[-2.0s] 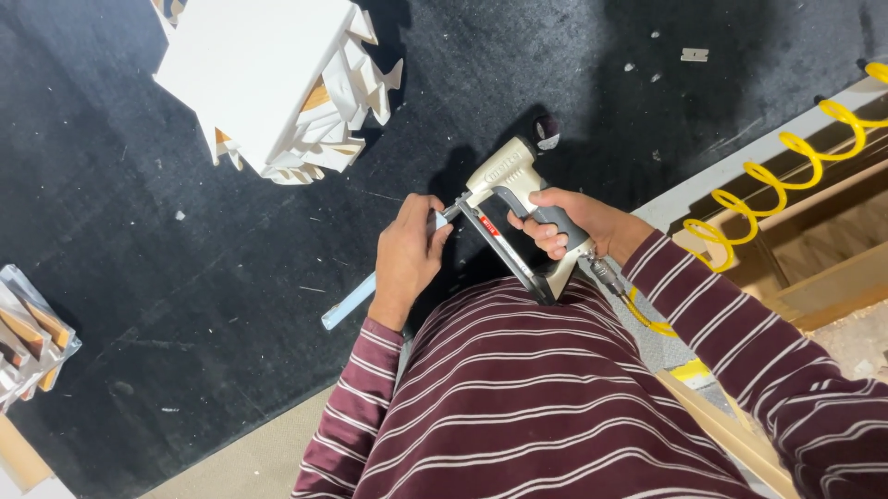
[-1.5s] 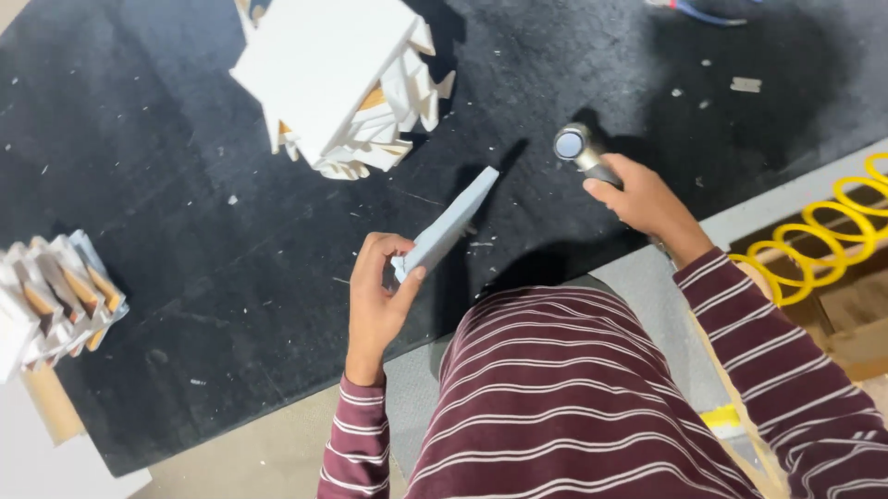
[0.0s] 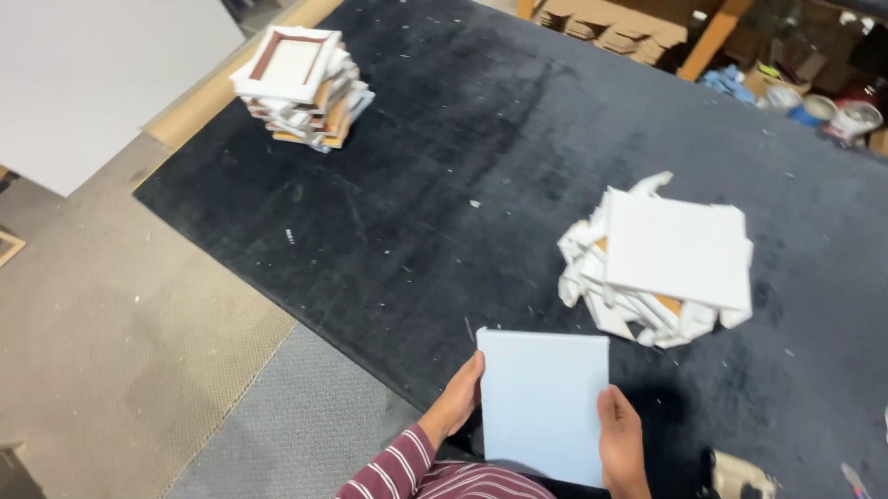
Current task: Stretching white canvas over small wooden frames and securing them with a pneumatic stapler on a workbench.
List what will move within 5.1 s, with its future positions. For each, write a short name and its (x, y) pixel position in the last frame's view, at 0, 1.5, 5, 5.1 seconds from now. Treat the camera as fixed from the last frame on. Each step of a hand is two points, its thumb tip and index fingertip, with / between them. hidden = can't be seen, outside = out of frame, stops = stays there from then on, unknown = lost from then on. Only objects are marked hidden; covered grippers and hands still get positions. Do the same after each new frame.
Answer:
light blue stretched canvas: (544, 405) (255, 45) hidden hidden
left hand: (480, 352)/(505, 348) (200, 42)/(215, 60) (365, 247)/(371, 240) (381, 260)/(389, 254)
right hand: (606, 390)/(610, 418) (487, 297)/(482, 303) (621, 264)/(627, 280) (630, 278)/(637, 278)

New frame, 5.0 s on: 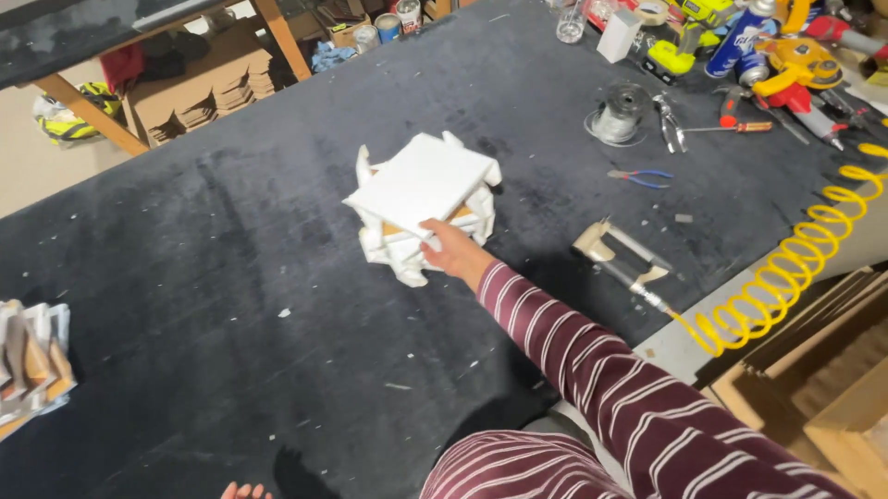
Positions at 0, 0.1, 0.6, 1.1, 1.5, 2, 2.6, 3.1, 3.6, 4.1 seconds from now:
wooden frame with white canvas: (420, 186) (434, 185) (497, 339) (490, 339) (485, 342) (488, 320) (500, 353) (496, 350) stops
small razor blade: (683, 218) (683, 218) (683, 218) (683, 218) (680, 215) (620, 246) (538, 289) (508, 290) stops
left hand: (262, 468)/(260, 456) (289, 456)/(288, 442) (367, 396)/(402, 362) (440, 349)/(420, 346) (423, 365)/(402, 352) (484, 327)/(470, 304) (499, 310)/(494, 307) (496, 298)/(498, 302) (490, 292)/(493, 295) (491, 290)/(493, 294)
right hand: (420, 225)/(436, 225) (435, 226)/(438, 219) (555, 302)/(545, 304) (587, 268)/(575, 263) (680, 214)/(678, 205) (674, 203)/(678, 204) (544, 291)/(538, 279) (513, 294)/(508, 287) (507, 291)/(500, 285) (512, 296)/(505, 290)

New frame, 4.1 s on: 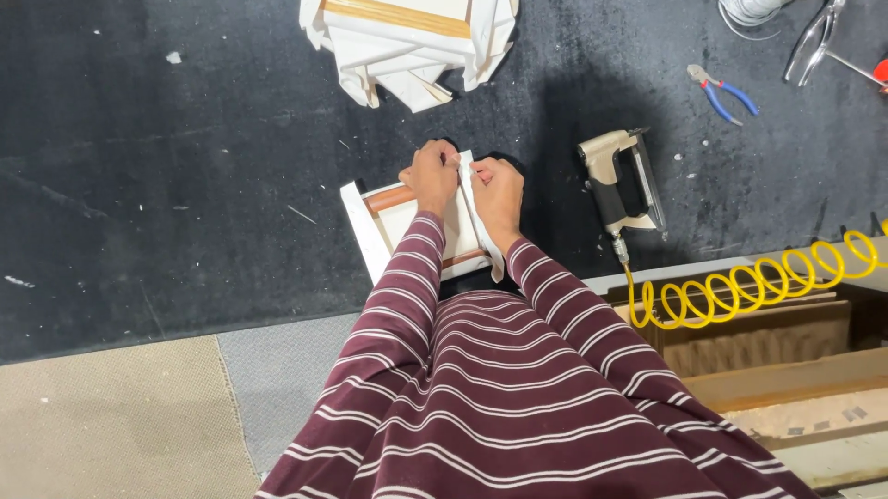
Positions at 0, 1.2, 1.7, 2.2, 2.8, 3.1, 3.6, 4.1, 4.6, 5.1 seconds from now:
wooden frame with white canvas: (422, 226) (413, 224) (415, 224) (417, 221) (426, 244) (423, 242) (425, 245) (426, 245) (431, 244) (442, 247)
small razor blade: (472, 166) (488, 226) (493, 248) (524, 275) (508, 204) (494, 192) (489, 188) (487, 188) (514, 191) (511, 191)
left hand: (457, 155)/(456, 161) (449, 159)/(454, 164) (446, 159)/(453, 164) (447, 157)/(452, 164) (474, 187)/(466, 187) (475, 192)/(468, 196) (478, 194)/(469, 197) (478, 194)/(469, 199) (492, 188)/(483, 181) (502, 197)/(501, 199)
right hand: (474, 178)/(471, 167) (491, 232)/(484, 227) (497, 255)/(490, 247) (526, 278)/(521, 271) (510, 204)/(511, 194) (495, 194)/(498, 183) (489, 193)/(491, 183) (492, 189)/(493, 181) (515, 190)/(514, 182) (511, 196)/(515, 183)

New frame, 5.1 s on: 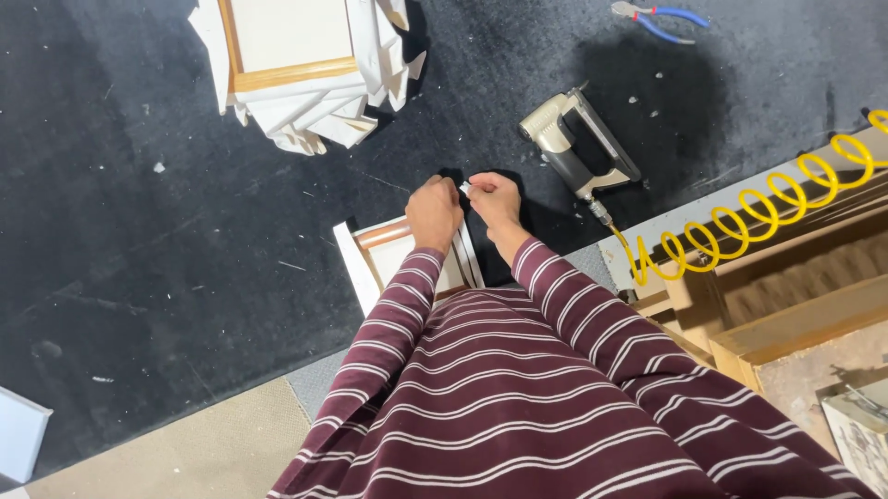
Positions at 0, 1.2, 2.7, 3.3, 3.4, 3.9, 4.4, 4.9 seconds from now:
small razor blade: (466, 189) (457, 209) (451, 204) (467, 189) (492, 159) (455, 202) stops
right hand: (468, 192)/(469, 179) (459, 211)/(460, 200) (455, 206)/(455, 197) (477, 191)/(475, 182) (495, 172)/(492, 163) (459, 205)/(462, 195) (462, 200)/(463, 194) (466, 195)/(470, 186)

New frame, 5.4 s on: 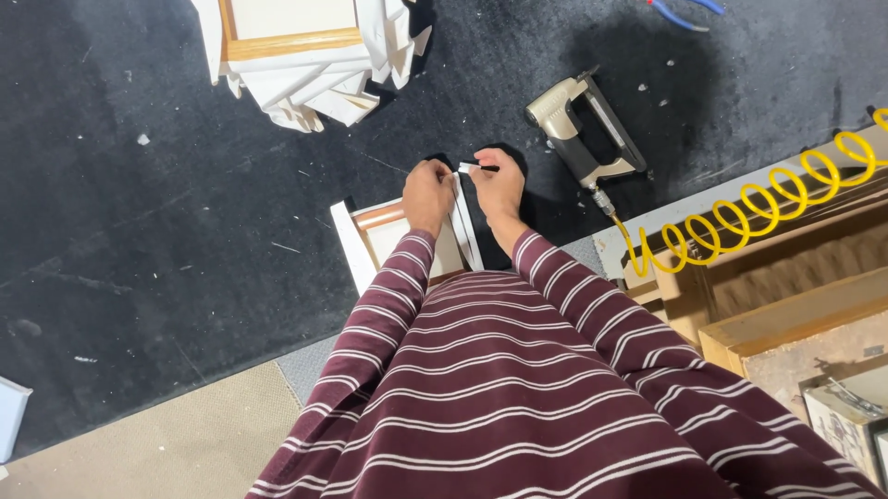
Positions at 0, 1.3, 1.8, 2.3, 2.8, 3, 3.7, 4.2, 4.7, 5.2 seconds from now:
small razor blade: (466, 168) (456, 171) (456, 176) (453, 171) (451, 176) (450, 177) (512, 210) (496, 266) (482, 278) (478, 274)
left hand: (449, 178)/(449, 179) (449, 178)/(451, 179) (448, 178)/(448, 180) (447, 176)/(447, 180) (445, 177)/(446, 179) (440, 175)/(441, 175) (415, 229)/(411, 211) (477, 284)/(473, 267) (464, 270)/(470, 267) (479, 271)/(480, 265)
right hand: (473, 170)/(476, 158) (457, 172)/(455, 163) (458, 174)/(455, 165) (456, 176)/(455, 167) (457, 182)/(455, 172) (456, 185)/(452, 174) (516, 212)/(513, 206) (499, 267)/(498, 256) (485, 282)/(487, 270) (479, 277)/(477, 267)

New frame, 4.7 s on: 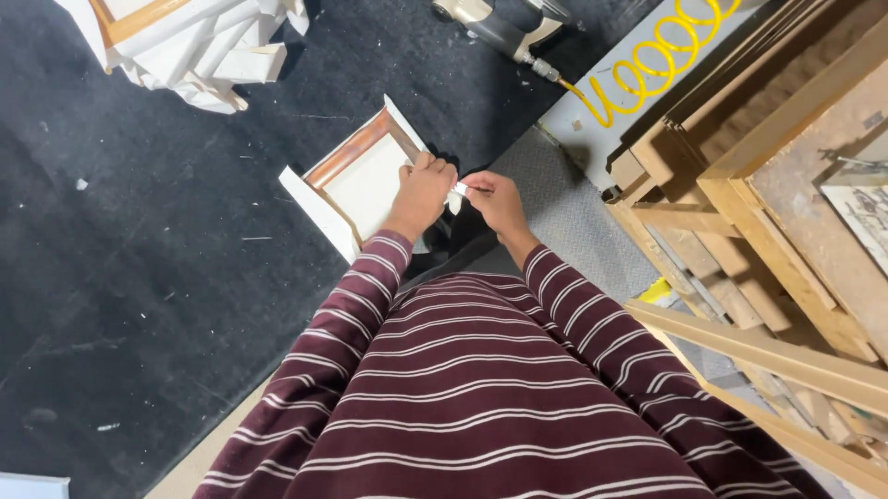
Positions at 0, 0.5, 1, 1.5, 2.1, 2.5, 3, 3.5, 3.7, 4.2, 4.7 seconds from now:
wooden frame with white canvas: (369, 182) (370, 181) (371, 178) (369, 181) (368, 180) (374, 177) (384, 177) stops
small razor blade: (461, 189) (454, 185) (455, 183) (474, 183) (484, 193) (474, 191) (472, 178) (472, 163) stops
left hand: (442, 192)/(446, 186) (453, 180)/(452, 173) (447, 159)/(451, 160) (440, 171)/(451, 175) (460, 194)/(462, 188) (471, 188)/(467, 187) (473, 161)/(466, 166) (471, 158)/(469, 156) stops
right hand: (465, 190)/(462, 179) (457, 187)/(451, 178) (459, 186)/(455, 179) (480, 187)/(478, 177) (487, 197)/(491, 190) (474, 194)/(480, 188) (473, 182)/(477, 178) (472, 167)/(477, 164) stops

